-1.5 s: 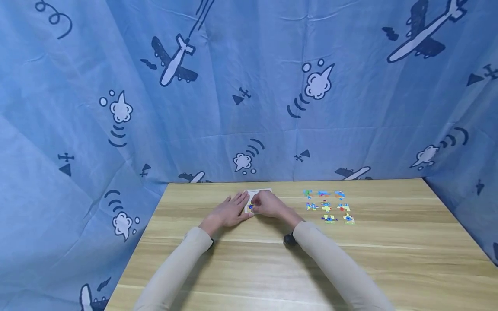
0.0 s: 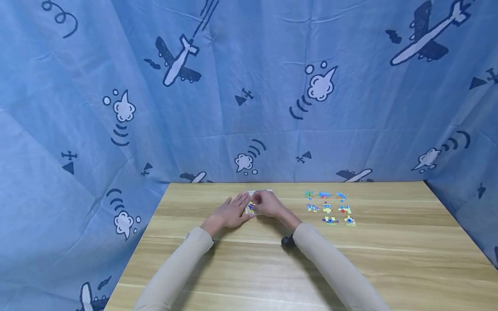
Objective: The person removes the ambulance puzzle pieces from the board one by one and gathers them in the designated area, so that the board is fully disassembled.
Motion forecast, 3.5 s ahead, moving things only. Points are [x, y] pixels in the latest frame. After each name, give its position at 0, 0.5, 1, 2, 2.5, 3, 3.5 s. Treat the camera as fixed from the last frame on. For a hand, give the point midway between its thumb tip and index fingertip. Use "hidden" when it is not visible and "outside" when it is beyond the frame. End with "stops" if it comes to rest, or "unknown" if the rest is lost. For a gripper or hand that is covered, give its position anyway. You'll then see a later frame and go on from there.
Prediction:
yellow and blue jigsaw piece: [251, 207] [256, 206] [274, 202] [309, 214] [316, 219] stops
right hand: [262, 205] [266, 201] [285, 197] [320, 209] [326, 215] stops

